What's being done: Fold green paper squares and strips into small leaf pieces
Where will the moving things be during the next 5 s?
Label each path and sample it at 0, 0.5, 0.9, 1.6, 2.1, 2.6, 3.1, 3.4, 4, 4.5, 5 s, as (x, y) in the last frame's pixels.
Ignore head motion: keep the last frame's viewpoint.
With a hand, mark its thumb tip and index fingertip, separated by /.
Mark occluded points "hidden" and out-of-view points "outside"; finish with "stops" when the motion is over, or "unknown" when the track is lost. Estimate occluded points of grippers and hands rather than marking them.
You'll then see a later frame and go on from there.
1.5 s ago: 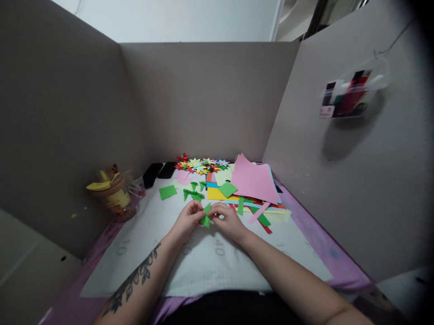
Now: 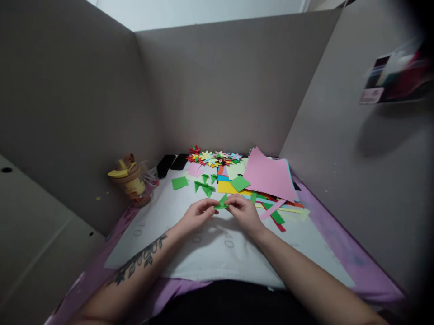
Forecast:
folded green paper leaf: (222, 203) (205, 213) (208, 217) (207, 215) (208, 213) (203, 214) (207, 213) (213, 208) (215, 204) (216, 205) (219, 202)
left hand: (215, 208)/(219, 205) (198, 223)/(200, 215) (200, 224)/(203, 219) (200, 221)/(203, 220) (201, 220)/(200, 222) (206, 216)/(200, 204) (203, 211)/(199, 207) (211, 207)/(207, 202) (214, 204)/(209, 200) (216, 202)/(213, 200) (217, 198)/(219, 200)
right hand: (228, 205)/(225, 205) (212, 215)/(207, 215) (214, 217)/(210, 219) (212, 218)/(210, 220) (210, 215)/(215, 217) (209, 215)/(214, 213) (208, 217)/(212, 208) (215, 210)/(220, 203) (221, 207)/(223, 206) (219, 209)/(216, 205) (223, 205)/(223, 207)

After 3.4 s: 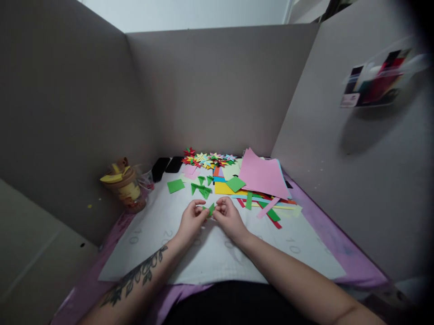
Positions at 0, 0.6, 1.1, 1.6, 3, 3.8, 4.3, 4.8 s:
folded green paper leaf: (212, 209) (213, 205) (215, 207) (218, 204) (218, 210) (219, 221) stops
left hand: (210, 209)/(205, 204) (213, 206)/(208, 202) (215, 204)/(211, 202) (216, 199)/(218, 201) (219, 212)/(217, 201) (132, 311)/(146, 272) (133, 318)/(157, 287) (157, 300)/(163, 304)
right hand: (214, 212)/(218, 205) (220, 208)/(222, 207) (218, 210)/(215, 206) (222, 206)/(222, 208) (220, 208)/(223, 212) (226, 219)/(226, 224) (223, 214)/(224, 219) (222, 216)/(224, 220)

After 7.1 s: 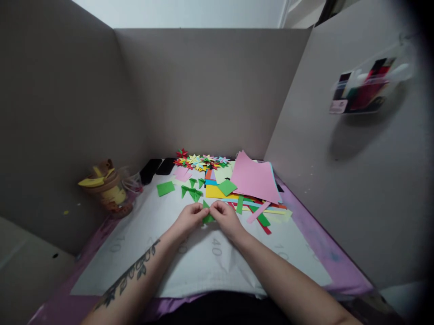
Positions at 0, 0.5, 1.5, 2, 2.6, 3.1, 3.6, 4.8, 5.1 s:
left hand: (210, 209)/(204, 216) (204, 209)/(197, 216) (205, 219)/(201, 222) (204, 214)/(196, 207) (203, 216)/(197, 209) (204, 218)/(200, 212) (201, 218)/(200, 214) (204, 215)/(199, 214) (204, 214)/(197, 208)
right hand: (210, 209)/(212, 214) (209, 213)/(210, 216) (210, 217)/(203, 217) (208, 217)/(203, 218) (207, 216)/(206, 217) (208, 216)/(207, 217) (208, 212)/(210, 212) (212, 209)/(218, 210) (210, 212)/(216, 211)

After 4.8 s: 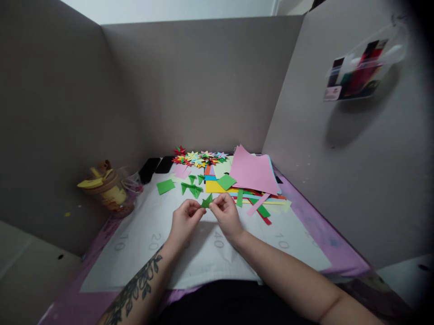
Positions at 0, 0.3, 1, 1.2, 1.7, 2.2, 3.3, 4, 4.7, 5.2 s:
folded green paper leaf: (207, 202) (205, 203) (214, 196) (204, 205) (207, 214) (203, 210) (208, 213) (205, 208) (205, 212) (206, 213)
left hand: (204, 209)/(199, 209) (203, 209)/(196, 203) (199, 209)/(195, 201) (203, 209)/(201, 204) (204, 212)/(202, 219) (201, 207)/(197, 210) (201, 209)/(202, 211) (200, 207)/(203, 206) (204, 211)/(204, 207) (205, 211)/(206, 210)
right hand: (211, 204)/(217, 204) (209, 206)/(216, 205) (216, 198)/(225, 194) (207, 209)/(213, 203) (208, 205)/(214, 202) (207, 208)/(209, 203) (208, 202)/(208, 207) (206, 202)/(207, 203) (207, 208)/(205, 207) (210, 209)/(209, 212)

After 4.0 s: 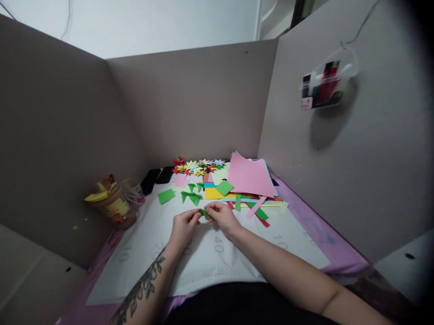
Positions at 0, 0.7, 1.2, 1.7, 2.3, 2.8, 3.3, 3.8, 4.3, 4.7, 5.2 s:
folded green paper leaf: (205, 214) (205, 218) (206, 219) (205, 222) (203, 220) (203, 218) (202, 220) (203, 222) (204, 215) (206, 223) (206, 219)
left hand: (200, 214)/(203, 212) (203, 217)/(204, 214) (204, 216)/(206, 216) (203, 216)/(203, 219) (198, 214)/(198, 218) (205, 224)/(204, 210) (200, 214)/(198, 217) (200, 214)/(199, 218) (194, 208)/(194, 208) (206, 216)/(204, 221) (199, 219)/(199, 226)
right hand: (206, 208)/(206, 209) (206, 214)/(205, 213) (210, 214)/(208, 217) (208, 216)/(206, 219) (206, 217)/(204, 220) (208, 214)/(209, 218) (207, 217)/(208, 221) (206, 216)/(206, 219) (210, 213)/(211, 216) (206, 216)/(203, 211) (209, 214)/(206, 208)

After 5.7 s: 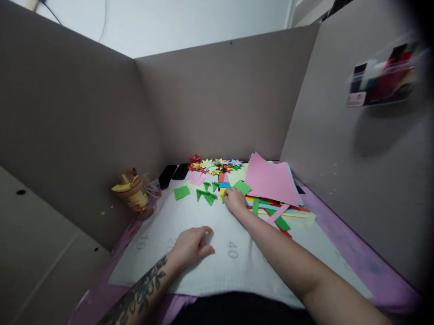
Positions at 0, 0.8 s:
left hand: (212, 250)/(211, 234) (156, 212)/(146, 208)

